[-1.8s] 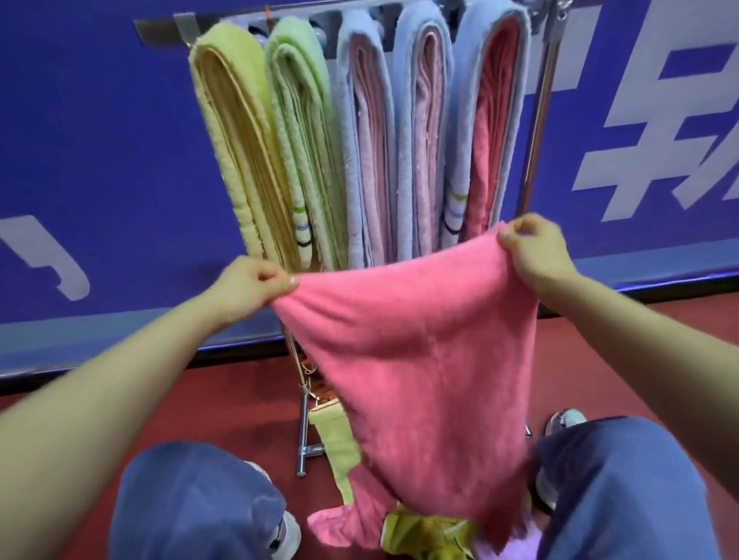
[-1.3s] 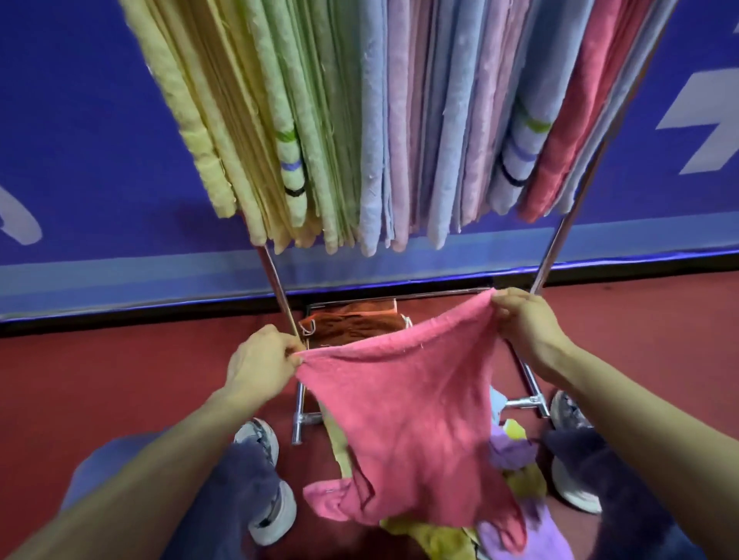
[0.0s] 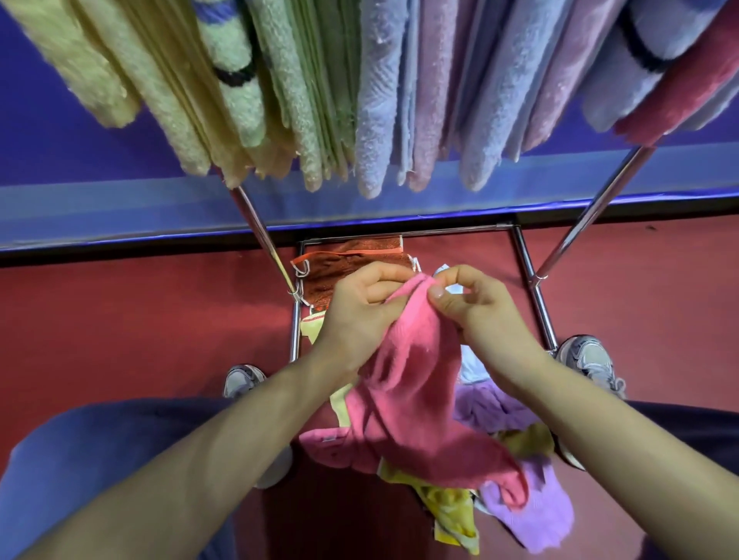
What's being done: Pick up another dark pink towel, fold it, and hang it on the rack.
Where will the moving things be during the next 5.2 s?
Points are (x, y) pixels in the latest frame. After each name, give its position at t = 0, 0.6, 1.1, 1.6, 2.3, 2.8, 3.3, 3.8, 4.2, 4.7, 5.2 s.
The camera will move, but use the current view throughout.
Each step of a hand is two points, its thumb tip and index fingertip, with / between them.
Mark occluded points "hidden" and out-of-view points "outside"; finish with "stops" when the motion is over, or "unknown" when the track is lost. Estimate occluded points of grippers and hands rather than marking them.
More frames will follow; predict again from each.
dark pink towel: (418, 398) (415, 401) (424, 389) (436, 399) (431, 385) (410, 418) (413, 422) (414, 415) (413, 408) (421, 426) (611, 523)
left hand: (417, 293)/(417, 282) (411, 300)/(419, 292) (387, 362)/(393, 349) (395, 374)/(449, 339) (398, 318)/(419, 308) (385, 324)/(396, 300) (383, 328)/(392, 306) (375, 308)/(383, 302) (377, 317)/(383, 312) (407, 334)/(413, 320) unknown
right hand: (428, 290)/(430, 293) (424, 294)/(425, 288) (467, 266)/(469, 271) (476, 264)/(473, 266) (462, 266)/(462, 266) (404, 341)/(410, 328) (396, 361)/(405, 337) (420, 333)/(427, 323) (431, 328)/(433, 317) (457, 332)/(456, 318) unknown

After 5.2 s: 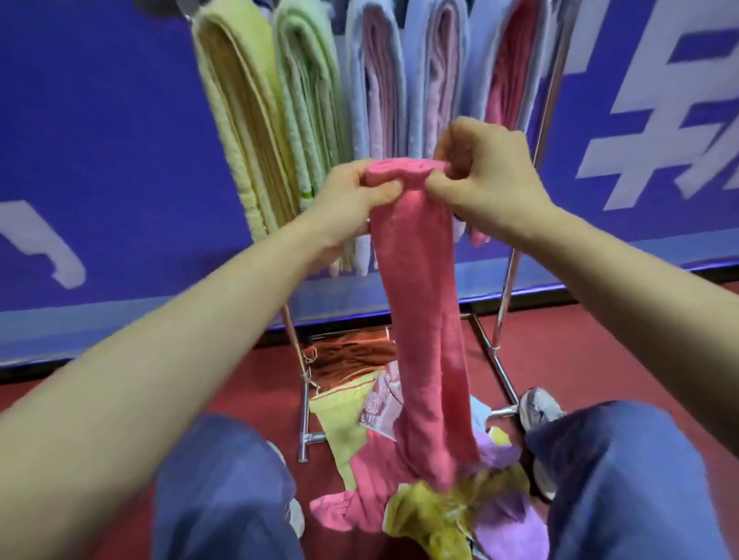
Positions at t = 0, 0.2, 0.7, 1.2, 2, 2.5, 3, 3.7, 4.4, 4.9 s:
dark pink towel: (424, 318) (416, 287) (388, 356) (453, 351) (415, 354) (436, 423) (449, 431) (398, 368) (404, 382) (392, 399)
left hand: (400, 189)/(408, 178) (390, 146)/(401, 128) (422, 290)/(384, 273) (448, 340)/(442, 336) (414, 351)/(438, 343) (396, 348)/(425, 339) (387, 329)/(425, 323) (361, 297)/(397, 296) (384, 312)/(402, 313) (403, 316)/(423, 335)
right hand: (438, 172)/(439, 164) (437, 127)/(446, 118) (360, 185)/(402, 184) (339, 166)/(345, 159) (432, 363)/(437, 344) (396, 333)/(395, 328) (401, 343)/(397, 334) (410, 375)/(424, 354) (406, 355)/(417, 334) (389, 358)/(407, 336)

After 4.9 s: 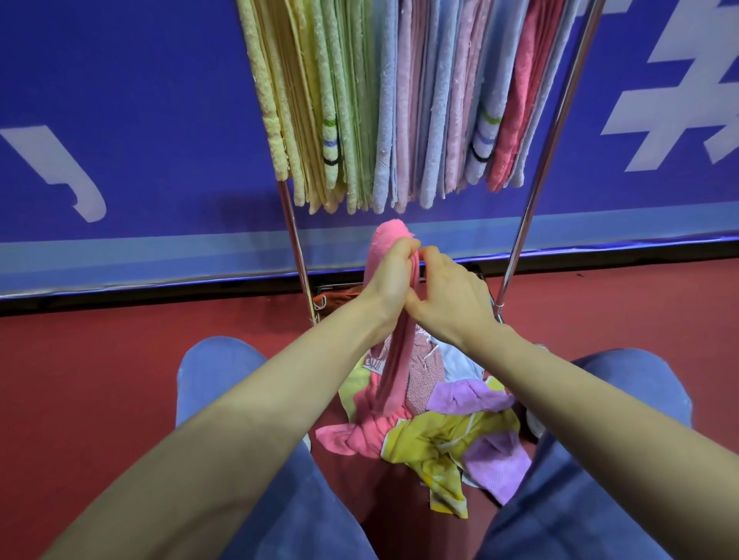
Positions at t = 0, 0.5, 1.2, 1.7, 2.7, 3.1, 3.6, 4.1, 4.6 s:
dark pink towel: (404, 321) (410, 319) (421, 321) (405, 279) (435, 300) (426, 291) (445, 281) (433, 276) (494, 239)
left hand: (420, 245)/(437, 264) (421, 251)/(423, 266) (390, 230)/(425, 231) (396, 236)/(405, 222) (429, 249)/(427, 259) (414, 200)/(432, 211) (436, 241)/(450, 228) (457, 184)/(452, 160) (467, 168)/(474, 144)
right hand: (403, 284)/(421, 266) (417, 268)/(421, 258) (417, 271)/(408, 233) (424, 256)/(435, 229) (443, 228)/(438, 242) (434, 250)/(451, 215) (463, 221)/(471, 215) (472, 175)/(477, 164) (517, 144)/(522, 138)

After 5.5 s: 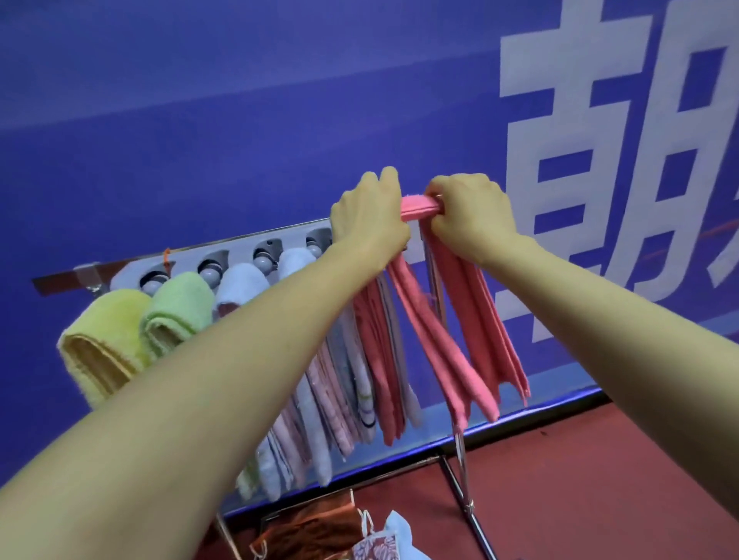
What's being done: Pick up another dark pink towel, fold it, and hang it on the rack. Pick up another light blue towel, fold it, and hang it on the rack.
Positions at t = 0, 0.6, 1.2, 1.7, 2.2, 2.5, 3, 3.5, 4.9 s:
dark pink towel: (453, 289) (424, 322) (428, 300) (415, 342) (363, 470) stops
light blue towel: (401, 537) (401, 537) (401, 537) (401, 537) (401, 537) (401, 537) (453, 549) outside outside
left hand: (389, 220)/(386, 196) (394, 251)/(388, 224) (411, 298)/(398, 292) (417, 430)/(417, 417) outside outside outside outside outside
right hand: (445, 209)/(438, 202) (416, 250)/(413, 239) (423, 283)/(427, 291) (426, 426)/(421, 427) outside outside outside outside outside

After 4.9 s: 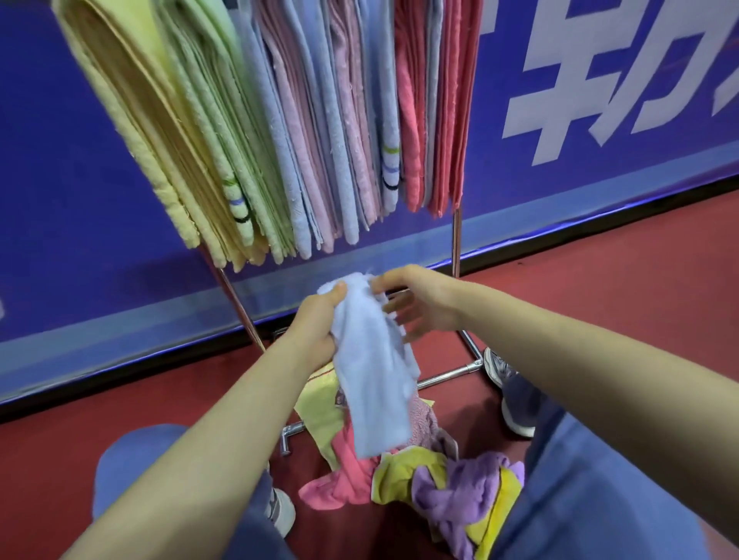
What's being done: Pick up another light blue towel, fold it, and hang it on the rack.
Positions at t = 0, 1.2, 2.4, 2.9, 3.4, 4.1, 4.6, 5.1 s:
light blue towel: (373, 364) (371, 396) (332, 292) (355, 340) (341, 333) (337, 319) (337, 328) (338, 330)
left hand: (347, 287)/(361, 290) (377, 307)/(373, 327) (264, 301)/(254, 313) (249, 313)/(260, 319) (299, 370)/(288, 386) (356, 386)/(348, 396) (356, 404)/(340, 392) (359, 396)/(343, 394)
right hand: (370, 291)/(370, 304) (370, 297)/(366, 303) (459, 269)/(466, 268) (453, 245)/(464, 255) (415, 332)/(417, 336) (372, 378)/(365, 380) (363, 392)/(361, 388) (360, 388)/(358, 390)

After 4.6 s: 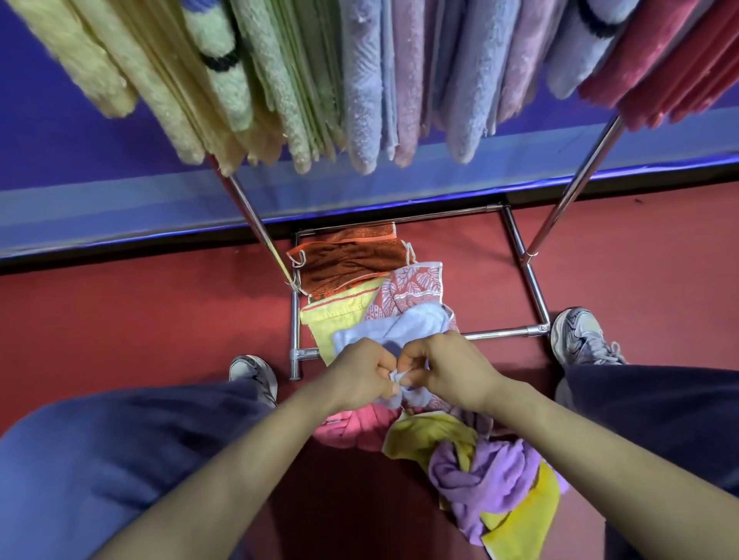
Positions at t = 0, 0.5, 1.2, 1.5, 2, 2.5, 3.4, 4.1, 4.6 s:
light blue towel: (395, 335) (395, 335) (398, 364) (403, 382) (459, 240) (499, 310) (506, 411) (457, 454) (469, 470)
left hand: (391, 391)/(374, 380) (397, 384)/(377, 385) (381, 403)/(379, 411) (349, 419)/(348, 423) outside unknown
right hand: (404, 383)/(402, 375) (401, 373)/(398, 375) (421, 437)/(434, 437) (455, 411)/(461, 408) outside unknown

